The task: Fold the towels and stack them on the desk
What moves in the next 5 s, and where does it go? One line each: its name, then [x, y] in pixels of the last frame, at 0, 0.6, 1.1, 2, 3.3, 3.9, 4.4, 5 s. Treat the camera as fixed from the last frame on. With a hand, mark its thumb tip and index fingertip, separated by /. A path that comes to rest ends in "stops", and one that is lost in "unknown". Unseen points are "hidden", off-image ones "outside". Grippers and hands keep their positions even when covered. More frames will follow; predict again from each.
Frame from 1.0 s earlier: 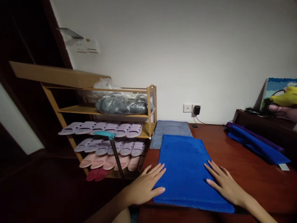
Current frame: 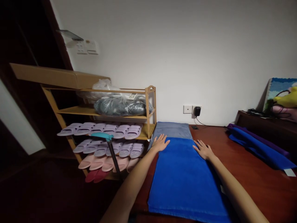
blue towel: [184, 173] [188, 185] [188, 188] [191, 194] [167, 185] [162, 155] [171, 149] [175, 156]
right hand: [193, 146]/[194, 141] [198, 154]/[198, 147] [200, 158]/[201, 150] [212, 164]/[212, 160] unknown

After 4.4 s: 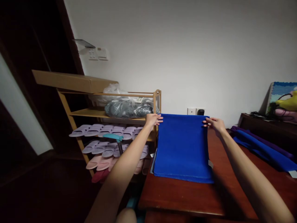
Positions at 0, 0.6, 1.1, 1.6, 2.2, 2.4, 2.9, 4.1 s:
blue towel: [183, 149] [182, 157] [180, 155] [180, 155] [180, 155] [179, 152] [179, 139] [180, 137]
left hand: [163, 115]/[161, 117] [173, 138]/[169, 134] [175, 141]/[174, 135] [183, 157]/[180, 148] [181, 175]/[181, 160] [179, 173]/[180, 159] [177, 152]/[177, 143] [177, 149]/[177, 141]
right hand: [204, 118]/[207, 121] [189, 141]/[192, 136] [185, 142]/[188, 136] [179, 141]/[180, 136] [184, 158]/[186, 151] [190, 171]/[189, 157] [185, 150]/[185, 142] [223, 149]/[227, 142]

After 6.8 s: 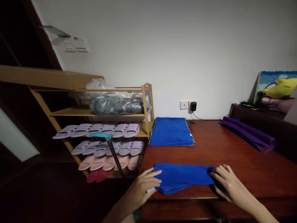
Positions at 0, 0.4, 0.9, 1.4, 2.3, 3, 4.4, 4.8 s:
blue towel: [183, 177] [185, 177] [194, 174] [193, 169] [189, 166] [190, 168] [209, 179] [208, 178]
left hand: [156, 188]/[162, 189] [153, 175]/[158, 173] [173, 136]/[177, 136] [179, 130]/[183, 130] [176, 148]/[177, 149] [182, 152]/[184, 154] [164, 156]/[170, 156] [180, 172]/[179, 157]
right hand: [215, 183]/[208, 175] [215, 184]/[210, 178] [210, 185]/[205, 177] [204, 186]/[203, 173] [197, 175]/[195, 179] [200, 175]/[198, 180] [256, 185]/[257, 185] [217, 176]/[211, 162]

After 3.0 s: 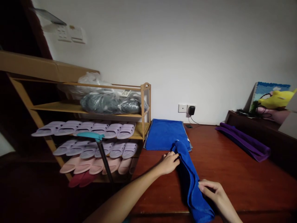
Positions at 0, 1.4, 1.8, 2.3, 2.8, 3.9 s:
blue towel: [190, 180] [204, 190] [203, 190] [196, 190] [195, 189] [195, 181]
left hand: [179, 159]/[181, 161] [160, 163]/[166, 163] [177, 182]/[176, 164] [154, 189]/[160, 169] [146, 168]/[148, 163] [141, 144]/[137, 145]
right hand: [199, 187]/[196, 191] [254, 198]/[254, 197] [216, 188]/[209, 171] [228, 186]/[225, 170] [243, 179]/[239, 175] [245, 149]/[244, 152]

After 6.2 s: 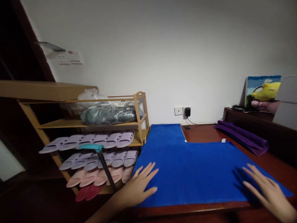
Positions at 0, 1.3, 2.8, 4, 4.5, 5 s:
blue towel: [200, 172] [183, 173] [181, 141] [164, 177] [175, 179] [174, 178]
left hand: [156, 186]/[162, 168] [180, 121]/[178, 121] [144, 113]/[141, 110] [100, 118]/[101, 109] [143, 144]/[144, 143] [147, 142]/[150, 143]
right hand: [241, 191]/[236, 171] [238, 210]/[232, 196] [232, 108]/[232, 105] unknown

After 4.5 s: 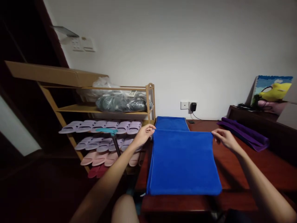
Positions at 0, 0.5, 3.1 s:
blue towel: [183, 161] [179, 163] [178, 155]
left hand: [155, 131]/[156, 130] [155, 131]/[157, 132] [156, 115]/[156, 117]
right hand: [212, 132]/[212, 136] [195, 130]/[199, 135] [198, 116]/[200, 122]

